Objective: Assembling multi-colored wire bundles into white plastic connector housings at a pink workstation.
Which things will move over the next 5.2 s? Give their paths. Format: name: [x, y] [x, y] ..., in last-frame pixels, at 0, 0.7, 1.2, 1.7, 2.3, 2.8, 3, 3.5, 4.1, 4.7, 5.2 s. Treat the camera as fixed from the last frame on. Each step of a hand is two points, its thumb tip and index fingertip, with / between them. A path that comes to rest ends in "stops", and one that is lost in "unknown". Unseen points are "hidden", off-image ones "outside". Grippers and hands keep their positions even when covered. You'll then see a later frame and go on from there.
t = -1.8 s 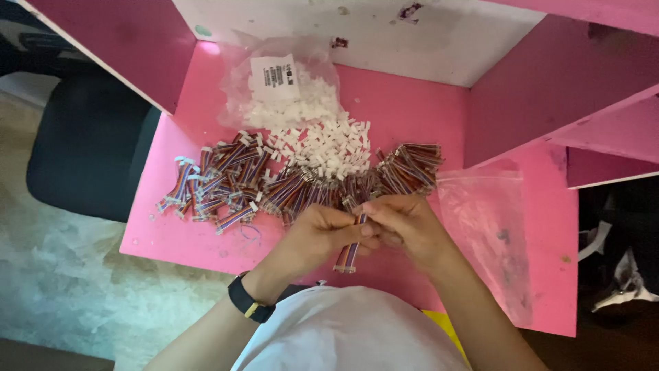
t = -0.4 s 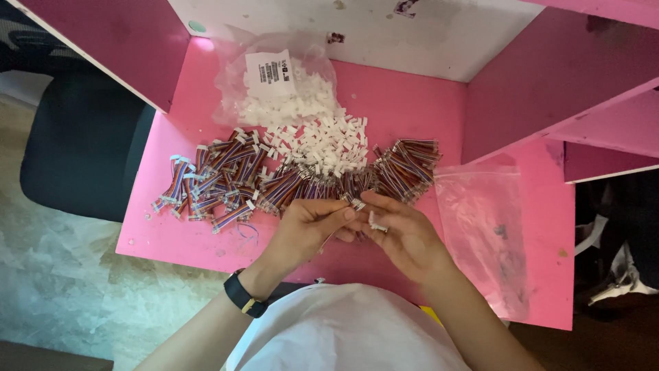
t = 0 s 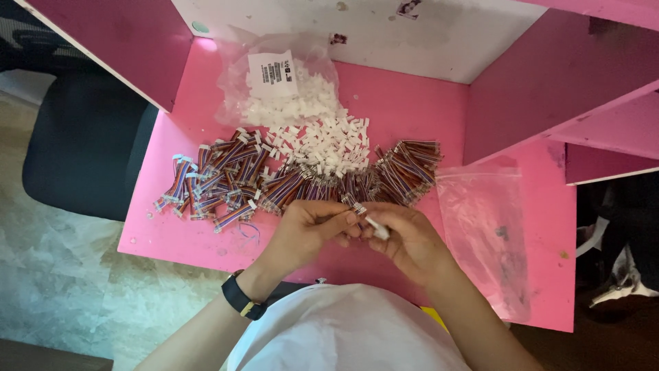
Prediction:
multi-colored wire bundle: [338, 228] [336, 230] [335, 233] [333, 232] [331, 237] [323, 242] [321, 242] [320, 241] [318, 239] [319, 236] [325, 230]
white plastic connector housing: [373, 223] [365, 210] [362, 213] [360, 216] [365, 230] [363, 229] [361, 231] [359, 229] [357, 230] stops
left hand: [351, 219]/[359, 219] [354, 220]/[360, 218] [353, 220]/[360, 220] [347, 229]/[357, 225] [351, 237]/[360, 238] [343, 239]/[350, 242] [346, 235]/[348, 242] [344, 237]/[347, 242] stops
right hand: [374, 216]/[362, 209] [368, 209]/[362, 213] [365, 207]/[359, 211] [367, 221]/[355, 200] [364, 226]/[346, 210] [373, 229]/[359, 217] [375, 232]/[361, 219] [372, 232]/[358, 216] [370, 233]/[356, 218] [364, 233]/[355, 220] [351, 232]/[349, 223]

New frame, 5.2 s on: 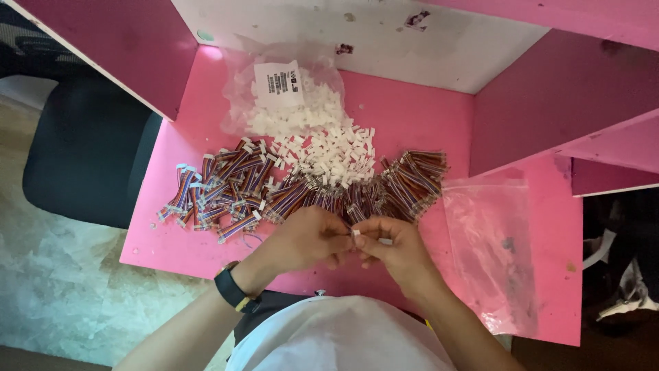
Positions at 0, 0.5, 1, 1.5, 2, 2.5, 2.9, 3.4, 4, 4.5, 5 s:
multi-colored wire bundle: [329, 239] [328, 241] [331, 236] [345, 230] [342, 233] [348, 235] [347, 235] [350, 234] [356, 235] [355, 234] [349, 235]
white plastic connector housing: [356, 236] [356, 233] [356, 233] [367, 226] stops
left hand: [348, 243]/[347, 252] [337, 237]/[340, 251] [344, 233]/[342, 245] [350, 230]/[351, 226] [346, 233]/[343, 220] [342, 231]/[345, 223] [343, 243]/[349, 229] [353, 231]/[354, 227] [357, 239]/[360, 232] [352, 233]/[351, 231] [353, 237]/[355, 228]
right hand: [356, 241]/[353, 231] [361, 238]/[357, 227] [356, 237]/[353, 228] [374, 227]/[366, 220] stops

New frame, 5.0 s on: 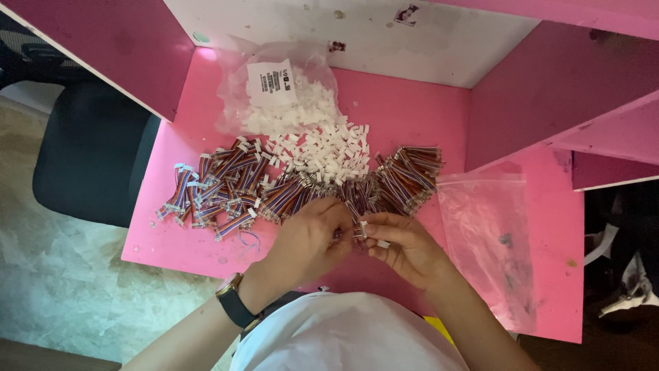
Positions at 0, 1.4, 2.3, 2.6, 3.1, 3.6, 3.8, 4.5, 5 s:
multi-colored wire bundle: [345, 234] [337, 231] [349, 223] [346, 224] [342, 225] [340, 227] [263, 195] [226, 189] [226, 189]
white plastic connector housing: [364, 228] [360, 230] [364, 223] [358, 220] [356, 221] [350, 223] [276, 189] [223, 167] [223, 167]
left hand: [347, 235]/[349, 226] [351, 241]/[348, 249] [346, 234]/[344, 232] [345, 234]/[345, 230] [344, 237]/[344, 232] [345, 239]/[344, 232] [274, 206]/[276, 201] [327, 239]/[327, 236] [337, 245]/[338, 246]
right hand: [370, 230]/[364, 220] [360, 237]/[358, 229] [373, 229]/[364, 220] [367, 229]/[359, 220] [366, 229]/[358, 221] [361, 232]/[355, 224] [372, 237]/[370, 239] [364, 251]/[377, 246] [369, 252]/[379, 249]

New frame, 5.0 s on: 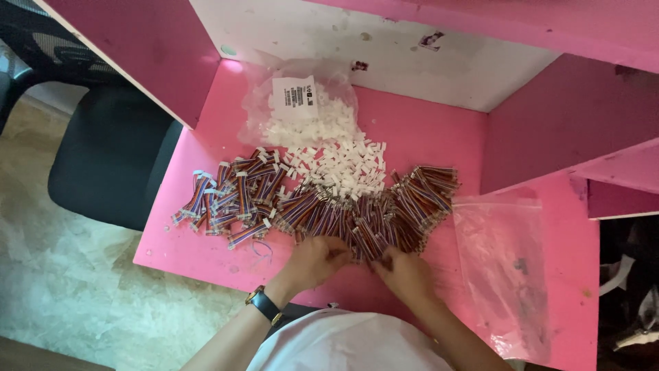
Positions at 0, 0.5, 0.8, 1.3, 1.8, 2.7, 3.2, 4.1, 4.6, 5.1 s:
multi-colored wire bundle: [379, 245] [393, 251] [393, 255] [385, 223] [367, 235] [363, 267] [349, 264] [333, 274] [337, 269] [336, 269]
white plastic connector housing: hidden hidden hidden hidden hidden hidden [377, 236] [373, 259] stops
left hand: [347, 257]/[347, 257] [350, 255]/[349, 258] [351, 259]/[351, 259] [385, 249]/[399, 243] [371, 223]/[383, 218] [378, 239]/[382, 252] [364, 251]/[370, 260] [358, 267]/[358, 277] [367, 264]/[368, 272] [365, 264]/[364, 271]
right hand: [376, 265]/[386, 263] [398, 264]/[406, 254] [408, 273]/[412, 270] [380, 254]/[377, 262] [374, 272]/[367, 270] [386, 226]/[378, 233] [387, 245]/[376, 222] [383, 258]/[371, 252] [388, 257]/[378, 248] [387, 253]/[376, 243]

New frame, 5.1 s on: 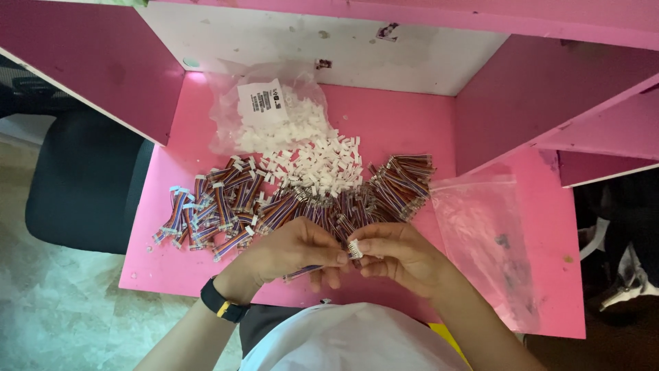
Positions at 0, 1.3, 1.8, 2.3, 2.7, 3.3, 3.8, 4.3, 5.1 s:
multi-colored wire bundle: [316, 267] [324, 260] [326, 246] [328, 247] [336, 247] [234, 205] hidden hidden hidden
multi-colored wire bundle: hidden hidden hidden hidden hidden [351, 246] [346, 253] [340, 238] [336, 261]
white plastic connector housing: [355, 249] [349, 244] [348, 241] [347, 246] [349, 239] [233, 187] hidden hidden hidden
left hand: [342, 259]/[344, 266] [340, 248]/[346, 263] [337, 254]/[331, 264] [327, 263]/[329, 265] [334, 245]/[330, 246] [251, 207]/[247, 192] [335, 260]/[333, 271] [337, 227]/[351, 226] [349, 238]/[361, 243]
right hand: [366, 246]/[355, 237] [353, 251]/[350, 241] [352, 249]/[346, 238] [352, 253]/[345, 241] [355, 246]/[348, 233] [361, 265]/[369, 267] [356, 266]/[355, 274] [351, 267]/[351, 270] [361, 223]/[346, 223]

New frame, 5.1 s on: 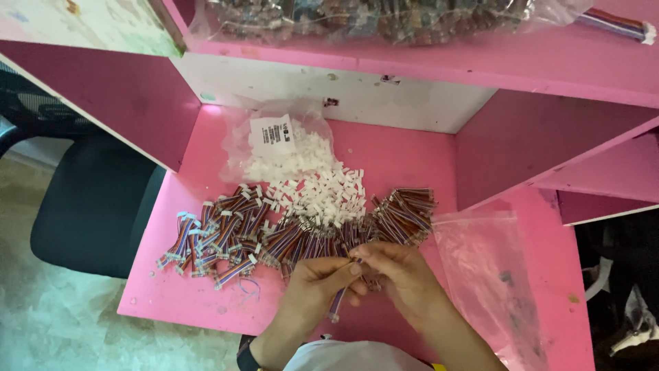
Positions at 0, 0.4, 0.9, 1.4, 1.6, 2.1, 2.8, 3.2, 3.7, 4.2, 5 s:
multi-colored wire bundle: [341, 291] [335, 303] [328, 312] [321, 298] [318, 296] [322, 292] [325, 286] [336, 273] [336, 272] [337, 264] [333, 244]
white plastic connector housing: hidden [367, 268] [364, 292] [363, 283] [360, 281] [364, 277] [361, 276] [362, 267] [361, 269] [360, 263] [353, 241]
left hand: [354, 269]/[365, 274] [352, 289]/[362, 294] [347, 303]/[358, 311] [343, 295]/[350, 304] [343, 292]/[346, 303] [351, 287]/[355, 298] [350, 287]/[351, 293] [350, 281]/[353, 294] [340, 285]/[342, 288] [344, 273]/[345, 287] [335, 241]/[342, 261]
right hand: [366, 254]/[352, 254] [375, 273]/[362, 258] [368, 301]/[349, 249] [377, 282]/[360, 272] [373, 284]/[356, 271] [380, 279]/[362, 266] [375, 277]/[361, 266] [365, 277]/[360, 265] [365, 277]/[360, 266] [362, 271]/[357, 258] [362, 245]/[354, 234]

